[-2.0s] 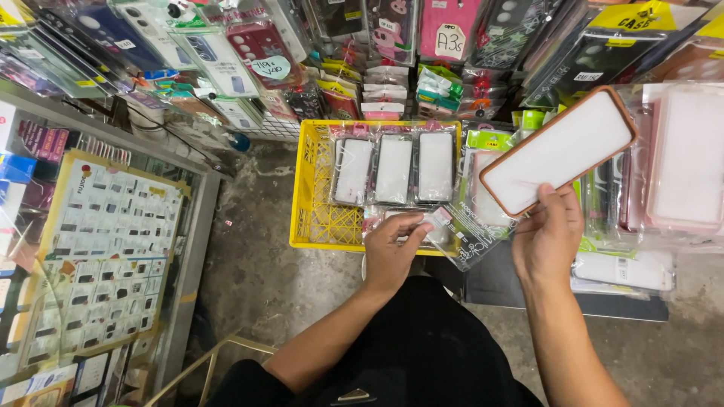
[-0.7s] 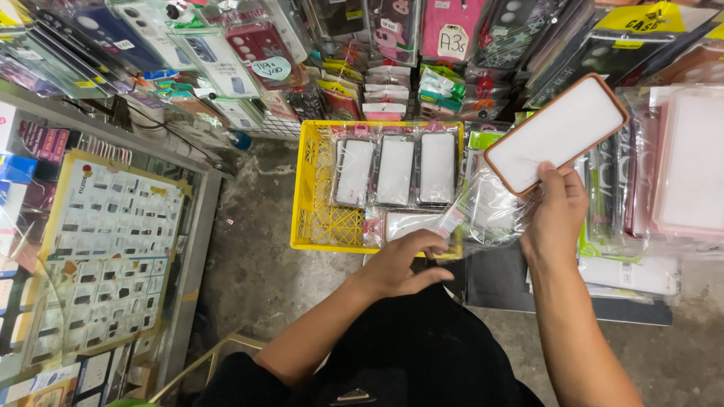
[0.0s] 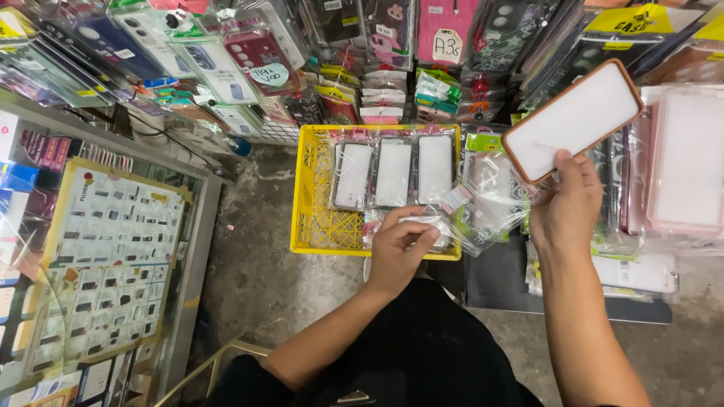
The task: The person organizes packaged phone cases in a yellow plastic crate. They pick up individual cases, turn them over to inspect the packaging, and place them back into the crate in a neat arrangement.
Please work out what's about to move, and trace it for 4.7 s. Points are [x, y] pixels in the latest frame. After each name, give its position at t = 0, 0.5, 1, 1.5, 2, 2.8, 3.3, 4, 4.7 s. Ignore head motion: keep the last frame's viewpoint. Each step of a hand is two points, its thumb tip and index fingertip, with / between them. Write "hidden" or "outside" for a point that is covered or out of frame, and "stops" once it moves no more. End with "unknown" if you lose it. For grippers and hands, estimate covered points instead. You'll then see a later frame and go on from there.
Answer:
brown-rimmed phone case: [572, 121] [558, 135] [566, 152] [539, 164] [525, 172] [531, 189] [487, 201] [466, 228] [480, 221]
clear plastic sleeve with pink tab: [486, 206] [481, 204] [467, 199] [452, 198] [456, 198] [439, 193] [471, 217] [457, 240] [436, 233]
left hand: [435, 234]/[434, 232] [440, 227]/[444, 214] [424, 224]/[426, 199] [414, 213]/[410, 200] [427, 227]/[428, 221] [395, 194]/[407, 184] [450, 223]/[453, 213] [446, 225]/[446, 219] [425, 202]/[437, 213]
right hand: [565, 153]/[563, 161] [557, 163]/[549, 160] [555, 184]/[555, 170] [534, 193]/[528, 197] [523, 200]/[518, 204] [521, 222]/[519, 223] [469, 223]/[472, 223] [457, 239]/[476, 191] [465, 217]/[479, 205]

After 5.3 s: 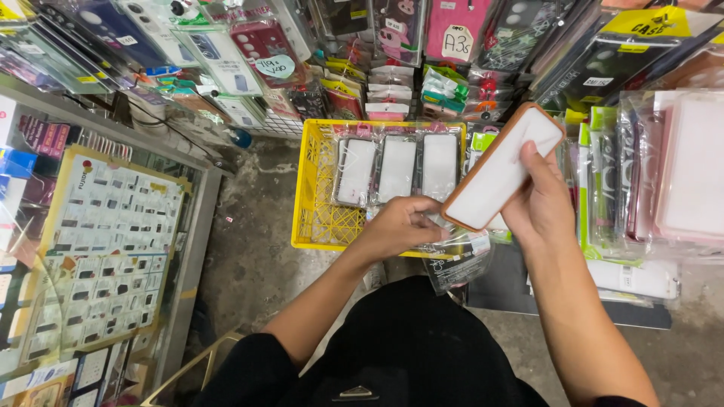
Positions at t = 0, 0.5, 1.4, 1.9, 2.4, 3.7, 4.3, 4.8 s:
brown-rimmed phone case: [502, 167] [490, 175] [506, 175] [504, 178] [503, 182] [492, 195] [473, 222] [444, 241]
clear plastic sleeve with pink tab: [458, 256] [461, 257] [471, 268] [476, 269] [487, 276] [468, 244] [461, 242] [441, 244]
left hand: [444, 236]/[451, 216] [453, 239]/[460, 219] [450, 235]/[452, 212] [450, 225]/[450, 222] [461, 222]/[462, 214] [457, 169]/[453, 147] [452, 170]/[452, 152] [458, 172]/[458, 157]
right hand: [527, 147]/[528, 124] [510, 154]/[516, 127] [522, 157]/[527, 137] [520, 158]/[526, 135] [516, 158]/[517, 139] [500, 186]/[510, 152] [505, 205]/[507, 176] [480, 241]/[474, 211]

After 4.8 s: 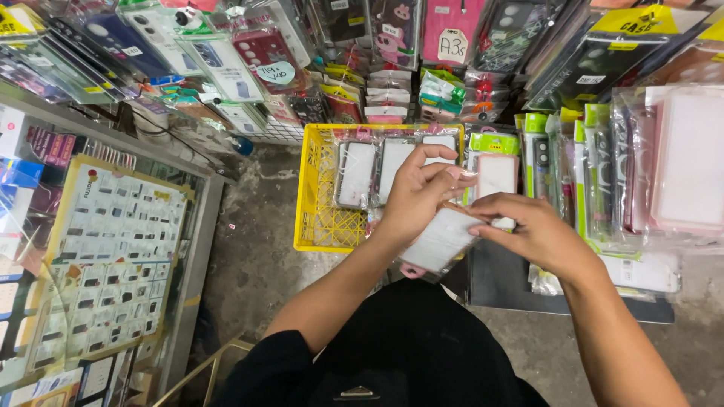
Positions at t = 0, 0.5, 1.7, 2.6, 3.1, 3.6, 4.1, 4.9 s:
brown-rimmed phone case: [442, 239] [462, 219] [464, 249] [457, 264] [455, 258] [460, 211] [435, 207] [396, 230]
clear plastic sleeve with pink tab: [439, 242] [461, 220] [461, 256] [456, 273] [453, 264] [461, 219] [437, 214] [392, 231]
left hand: [454, 171]/[454, 156] [451, 166]/[451, 143] [455, 187]/[439, 155] [455, 226]/[441, 220] [446, 221]/[442, 208] [425, 178]/[427, 170] [418, 188]/[401, 162] [362, 230]/[356, 216]
right hand: [477, 238]/[471, 209] [491, 206]/[491, 193] [497, 197]/[491, 194] [478, 221]/[487, 220] [469, 225]/[488, 210] [487, 172]/[481, 156] [449, 168]/[444, 159] [424, 243]/[443, 234]

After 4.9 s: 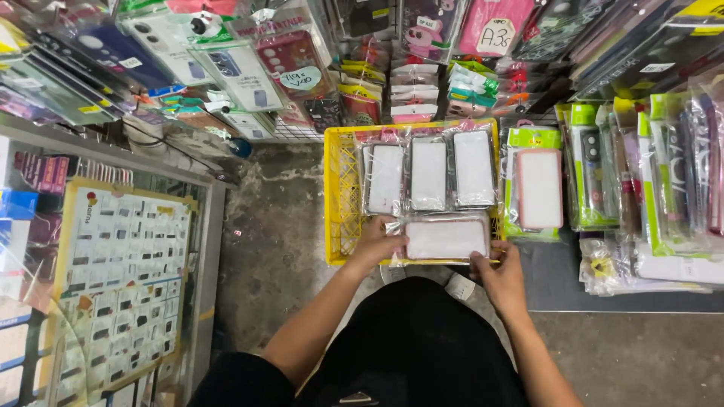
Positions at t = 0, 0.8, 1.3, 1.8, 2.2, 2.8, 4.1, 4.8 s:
brown-rimmed phone case: [446, 239] [458, 238] [452, 242] [471, 243] [480, 243] stops
clear plastic sleeve with pink tab: [441, 240] [465, 239] [484, 247] [500, 251] [512, 251] [523, 261] stops
packaged dark-rimmed phone case: [385, 179] [385, 179] [377, 181] [378, 181] [378, 181] [376, 184] [395, 178] [412, 181]
pink-rimmed phone case: [540, 189] [540, 189] [540, 189] [540, 189] [540, 189] [540, 189] [540, 189] [570, 201]
green-trimmed CASE sleeve: [534, 183] [534, 183] [534, 183] [534, 183] [534, 183] [534, 183] [534, 183] [590, 188]
left hand: [406, 239]/[396, 223] [420, 239]/[415, 234] [391, 243]/[395, 233] [413, 242]/[416, 230] [423, 234]/[411, 232] [361, 212]/[344, 210] [382, 205]/[366, 206] [521, 218]/[515, 199]
right hand: [477, 252]/[495, 240] [469, 266]/[481, 251] [475, 257]/[484, 241] [487, 251]/[489, 246] [478, 272]/[491, 248] [472, 267]/[489, 252] [529, 248]/[522, 242] [529, 233]/[566, 199]

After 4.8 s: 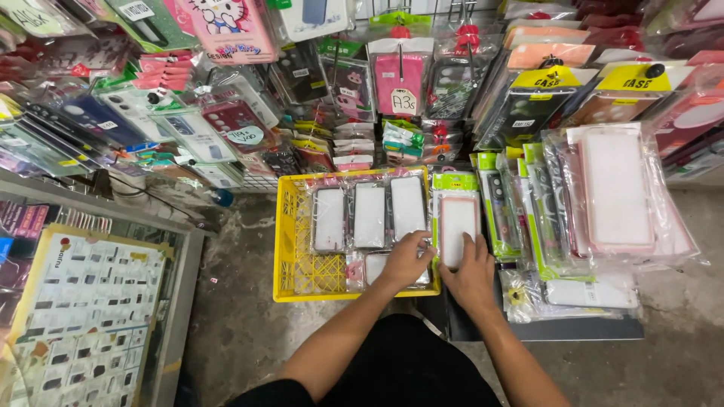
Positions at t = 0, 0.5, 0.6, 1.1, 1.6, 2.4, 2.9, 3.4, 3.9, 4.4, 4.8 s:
pink-rimmed phone case: [458, 231] [459, 249] [460, 252] [472, 277] [476, 262] [448, 301] [451, 300] [449, 294] [444, 290] [437, 282] [428, 274]
green-trimmed CASE sleeve: [456, 217] [456, 208] [457, 209] [448, 215] [421, 224] [416, 231] [414, 229] [406, 238] [406, 231] [407, 227] [405, 219]
left hand: [433, 250]/[428, 234] [436, 252]/[431, 231] [433, 252]/[425, 230] [429, 248]/[420, 230] [423, 270]/[415, 237] [412, 255]/[414, 250] [409, 256]/[418, 249] [408, 271]/[413, 235] [409, 276]/[404, 226] [418, 299]/[409, 234] [415, 290]/[400, 229]
right hand: [440, 264]/[467, 231] [455, 269]/[481, 243] [461, 266]/[476, 255] [483, 287]/[479, 281] [488, 279]/[487, 267] [464, 302]/[450, 285] [465, 297]/[457, 274] [460, 294]/[453, 271] [454, 293]/[455, 271] [449, 286]/[455, 265] [434, 323]/[441, 280]

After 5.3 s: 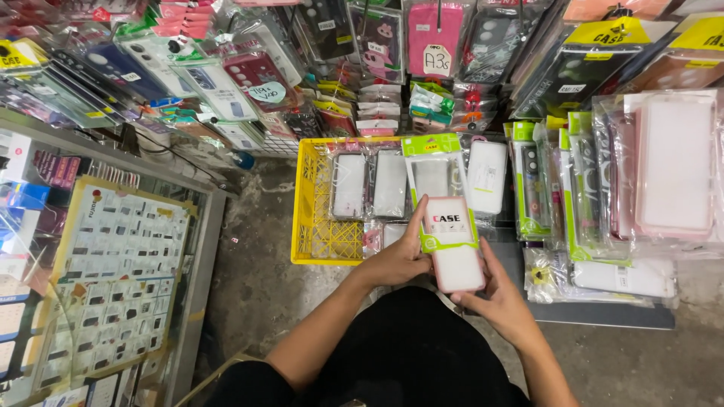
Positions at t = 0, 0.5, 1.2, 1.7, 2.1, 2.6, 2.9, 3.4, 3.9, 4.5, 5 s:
pink-rimmed phone case: [455, 244] [444, 235] [445, 227] [445, 212] [434, 217] [442, 220] [439, 228] [446, 219] [435, 232] [444, 239] [454, 225]
green-trimmed CASE sleeve: [440, 193] [442, 229] [447, 226] [445, 211] [434, 215] [442, 218] [439, 228] [446, 218] [435, 238] [441, 244] [454, 224]
left hand: [432, 265]/[425, 198] [436, 278]/[440, 214] [433, 264]/[438, 252] [428, 254]/[427, 229] [425, 266]/[432, 250] [425, 254]/[426, 246] [424, 242]/[420, 249] [425, 243]/[415, 250] [438, 274]/[445, 259] [436, 255]/[441, 249] [443, 270]/[428, 240]
right hand: [455, 298]/[483, 239] [455, 264]/[464, 242] [480, 250]/[468, 245] [461, 255]/[455, 251] [466, 258]/[462, 247] [460, 266]/[457, 258] [469, 253]/[469, 255] [471, 251]/[475, 253] [464, 263]/[469, 261] [466, 263]/[471, 262] [480, 254]/[487, 253]

